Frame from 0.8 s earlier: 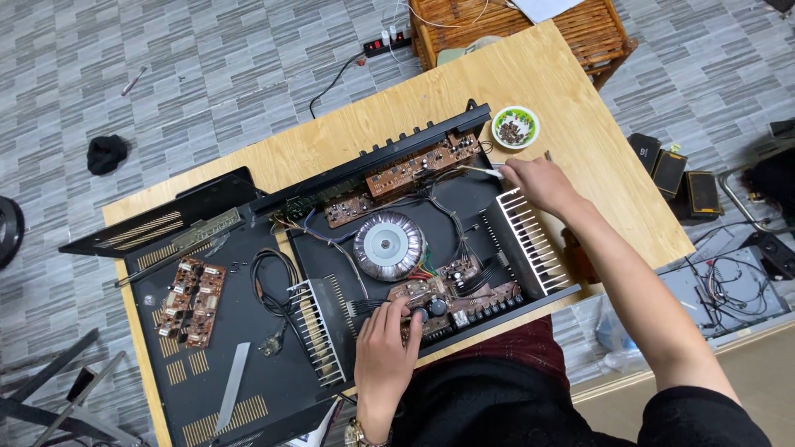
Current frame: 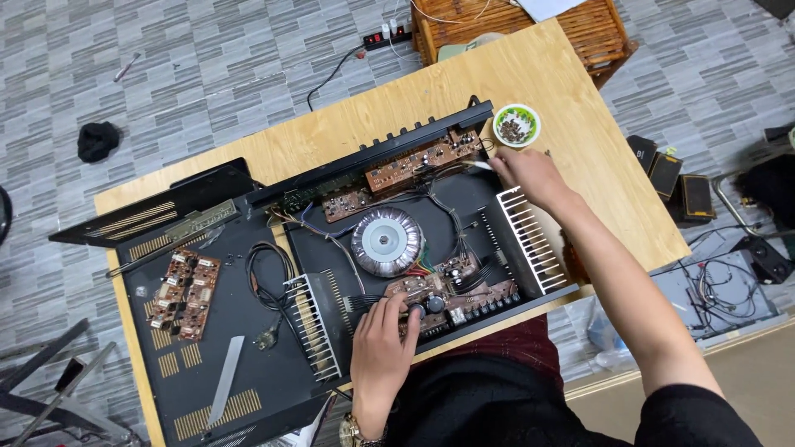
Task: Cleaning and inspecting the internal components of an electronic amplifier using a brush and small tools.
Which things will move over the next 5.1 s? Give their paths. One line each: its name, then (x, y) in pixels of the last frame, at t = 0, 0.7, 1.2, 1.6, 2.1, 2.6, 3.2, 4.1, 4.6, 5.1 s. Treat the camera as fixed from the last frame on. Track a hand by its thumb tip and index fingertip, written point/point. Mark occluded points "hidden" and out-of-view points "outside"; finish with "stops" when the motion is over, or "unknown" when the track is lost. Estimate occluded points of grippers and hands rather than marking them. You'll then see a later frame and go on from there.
small white-handled brush: (484, 165) (497, 163) (500, 170) (481, 163) (488, 165) (496, 172) (493, 167) (497, 170) (486, 167) (506, 174)
right hand: (493, 161)/(503, 170) (515, 166)/(516, 164) (527, 178)/(522, 170) (497, 169)/(501, 166) (507, 172)/(513, 170) (517, 180)/(524, 179) (512, 172)/(518, 169) (517, 178)/(520, 176) (501, 173)/(505, 173) (531, 185)/(528, 181)

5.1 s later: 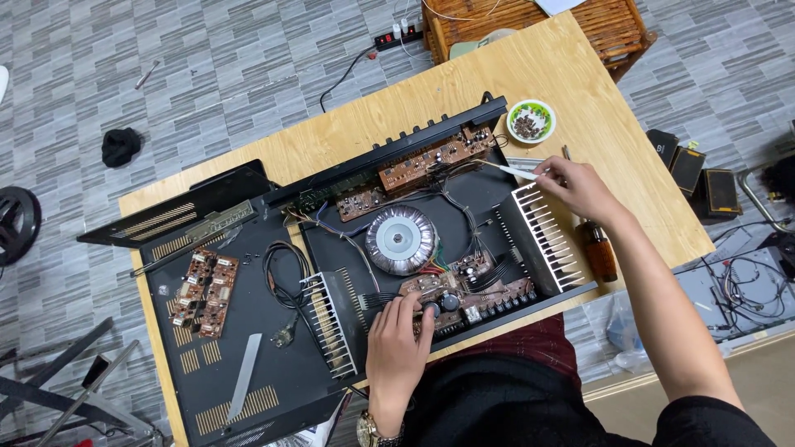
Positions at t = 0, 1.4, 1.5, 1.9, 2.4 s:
small white-handled brush: (514, 171) (500, 167) (499, 164) (509, 162) (484, 165)
right hand: (539, 182)/(537, 178) (524, 174)/(524, 175) (521, 171)/(525, 172) (527, 156)/(529, 159) (504, 168)/(506, 166)

